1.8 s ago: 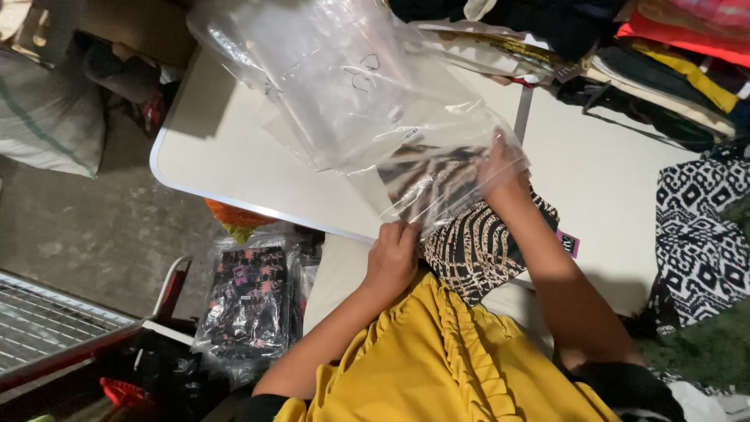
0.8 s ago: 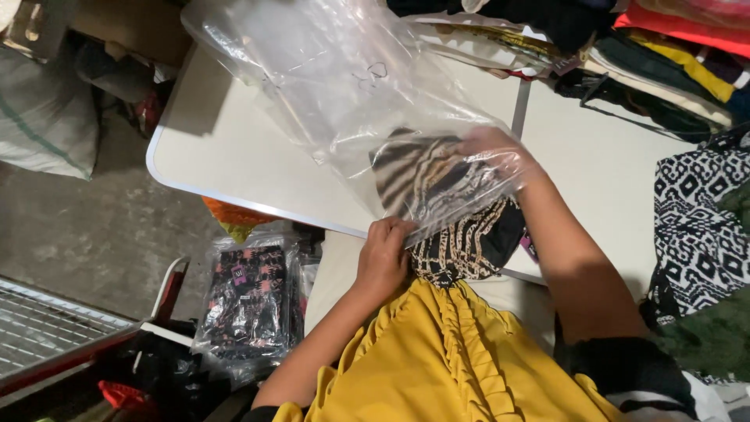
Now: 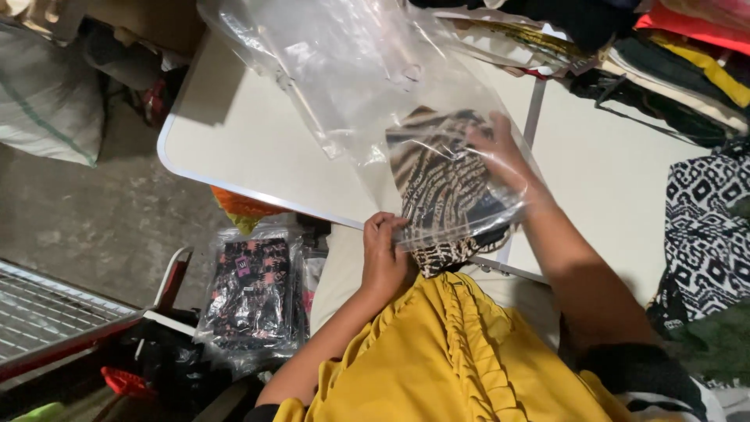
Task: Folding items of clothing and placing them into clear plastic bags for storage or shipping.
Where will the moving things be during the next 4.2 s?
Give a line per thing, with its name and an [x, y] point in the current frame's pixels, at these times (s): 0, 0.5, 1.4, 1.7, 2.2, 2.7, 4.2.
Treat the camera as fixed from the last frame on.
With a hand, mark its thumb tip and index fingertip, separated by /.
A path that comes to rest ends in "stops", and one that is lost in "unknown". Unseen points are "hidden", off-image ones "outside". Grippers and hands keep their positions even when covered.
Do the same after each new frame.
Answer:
black and tan striped garment: [448, 188] [452, 191] [420, 168] [419, 172] [411, 173] [417, 162] [495, 166]
clear plastic bag: [422, 135] [430, 137] [404, 132] [405, 135] [402, 136] [407, 134] [498, 174]
left hand: [397, 250]/[405, 224] [404, 256]/[415, 230] [401, 260]/[412, 233] [401, 262]/[413, 235] [396, 263]/[410, 235] [394, 262]/[408, 234] [418, 274]/[426, 239]
right hand: [466, 130]/[492, 114] [489, 157]/[501, 123] [376, 148]/[367, 136] [449, 147]/[463, 131] [435, 126]/[434, 111] [385, 174]/[394, 132] [494, 175]/[518, 147]

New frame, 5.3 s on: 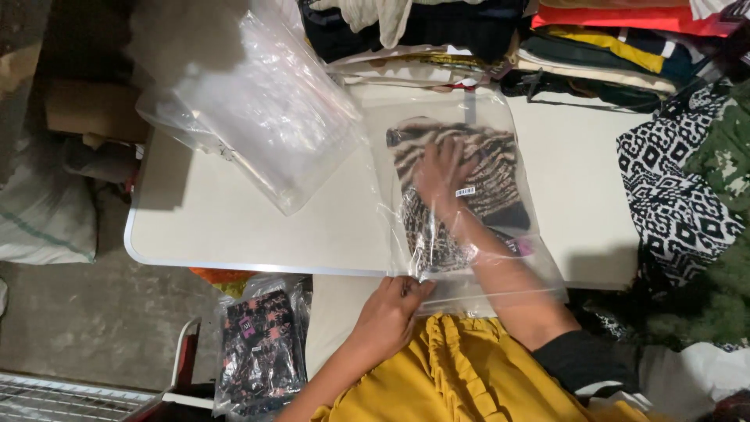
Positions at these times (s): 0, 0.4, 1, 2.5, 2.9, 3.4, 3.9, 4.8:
black and tan striped garment: [457, 188] [446, 171] [454, 171] [452, 185] [445, 159] stops
clear plastic bag: [459, 202] [453, 196] [461, 197] [455, 207] [443, 179] [444, 181] [442, 175] [429, 174]
left hand: [415, 311]/[430, 282] [419, 316]/[432, 283] [425, 311]/[418, 269] [400, 170]/[381, 148] [417, 183]/[388, 148] [421, 267]/[410, 226] [393, 271]/[400, 262] [485, 235]/[480, 228]
right hand: [417, 164]/[432, 145] [409, 139]/[420, 120] [444, 232]/[465, 185] [498, 151]/[516, 154] [497, 155]/[524, 131] [473, 237]/[476, 204] [510, 276]/[511, 261] [500, 231]/[497, 227]

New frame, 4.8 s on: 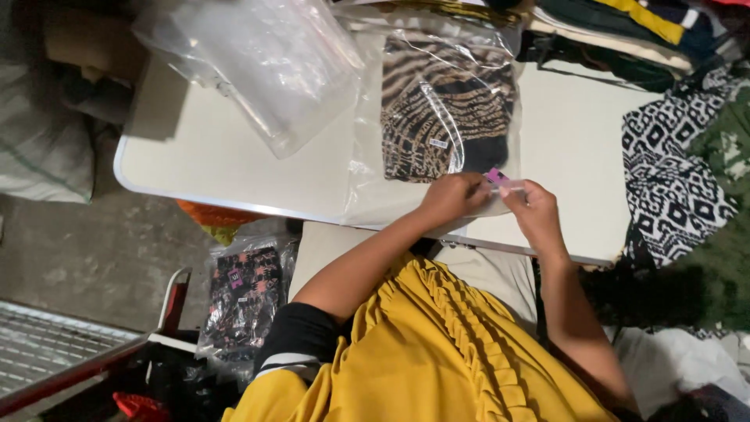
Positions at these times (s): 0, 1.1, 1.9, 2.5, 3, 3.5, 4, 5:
left hand: [487, 193]/[483, 188] [495, 194]/[487, 194] [480, 197]/[475, 193] [478, 197]/[476, 195] [460, 203]/[460, 201] [459, 206]/[458, 205] [445, 201]/[443, 200] [429, 203]/[428, 203]
right hand: [502, 191]/[500, 188] [509, 192]/[508, 193] [499, 196]/[499, 193] [496, 196]/[494, 196] [482, 202]/[480, 202] [483, 202]/[481, 202] [466, 201]/[464, 199] [448, 203]/[447, 203]

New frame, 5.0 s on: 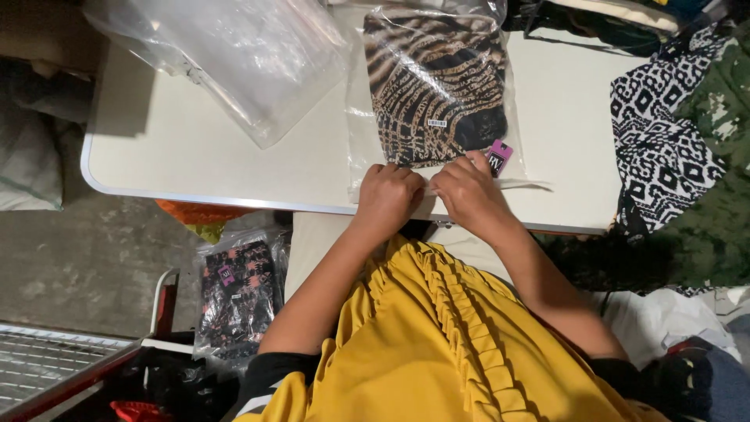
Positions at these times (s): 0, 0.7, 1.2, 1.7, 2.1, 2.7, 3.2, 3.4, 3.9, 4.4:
left hand: [419, 190]/[417, 191] [403, 196]/[401, 196] [400, 197]/[399, 197] [396, 200]/[393, 197] [382, 198]/[379, 196] [381, 204]/[378, 200] [378, 202]/[374, 202] [371, 204]/[374, 201] [379, 204]/[374, 206] [371, 208]/[367, 207]
right hand: [437, 189]/[436, 189] [426, 194]/[426, 191] [421, 192]/[422, 195] [411, 194]/[410, 193] [410, 194]/[409, 193] [405, 198]/[403, 198] [392, 200]/[392, 199] [392, 201]/[391, 200] [399, 207]/[401, 205] [544, 190]/[545, 190]

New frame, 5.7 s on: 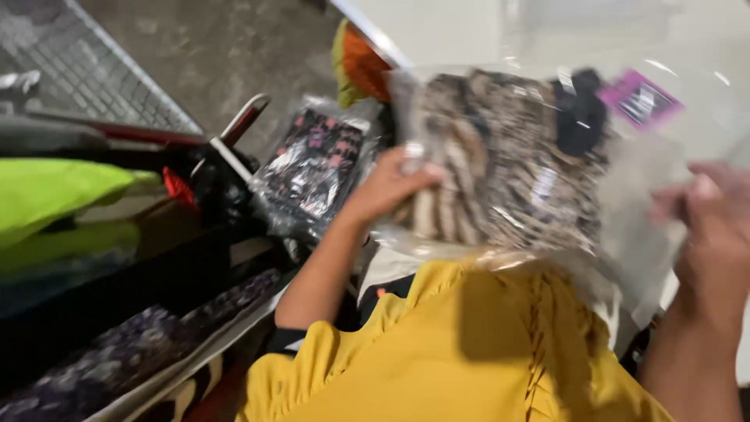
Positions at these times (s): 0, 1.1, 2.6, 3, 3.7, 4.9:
black and tan striped garment: [504, 162] [696, 239] stops
clear plastic bag: [533, 170] [701, 218] stops
green camouflage pants: outside outside outside [591, 227] [559, 174] [478, 113]
left hand: [436, 174]/[438, 164] [330, 121]/[304, 100] [624, 195]/[630, 204] [512, 110]/[543, 135] [573, 76]/[587, 54] outside
right hand: [702, 185]/[699, 170] [433, 170]/[429, 157] outside [556, 231]/[556, 216] [617, 297]/[643, 273] [603, 323]/[627, 302]

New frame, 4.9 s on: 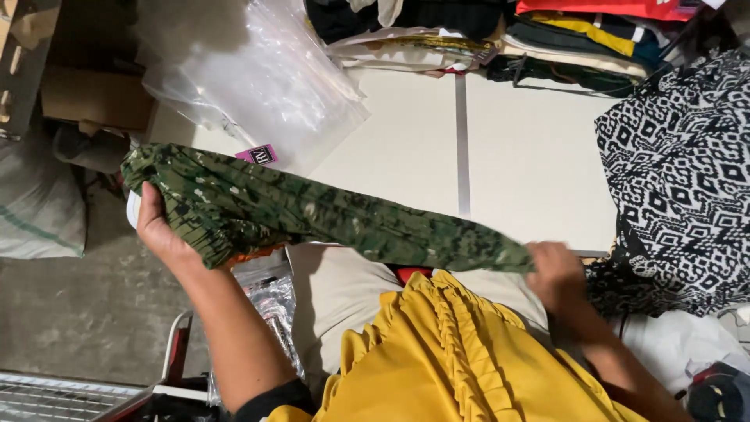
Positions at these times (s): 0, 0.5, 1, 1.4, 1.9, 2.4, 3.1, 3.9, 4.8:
green camouflage pants: [311, 213] [363, 124] [309, 50] [462, 163] [468, 170] [440, 164] [404, 182] [407, 185] [413, 185]
left hand: [144, 185]/[152, 164] [96, 96]/[95, 62] [73, 85]/[50, 47] [403, 282]/[414, 270] [385, 254]/[384, 230] [270, 146]/[276, 129] [204, 158]/[197, 143] [215, 150]/[196, 141] [283, 247]/[276, 245]
right hand: [533, 272]/[531, 245] [686, 151]/[687, 143] [721, 79]/[727, 64] [512, 208]/[513, 193] [437, 245]/[430, 228] [543, 175]/[534, 155] [418, 236]/[411, 221] [554, 198]/[560, 193] [615, 186]/[627, 188]

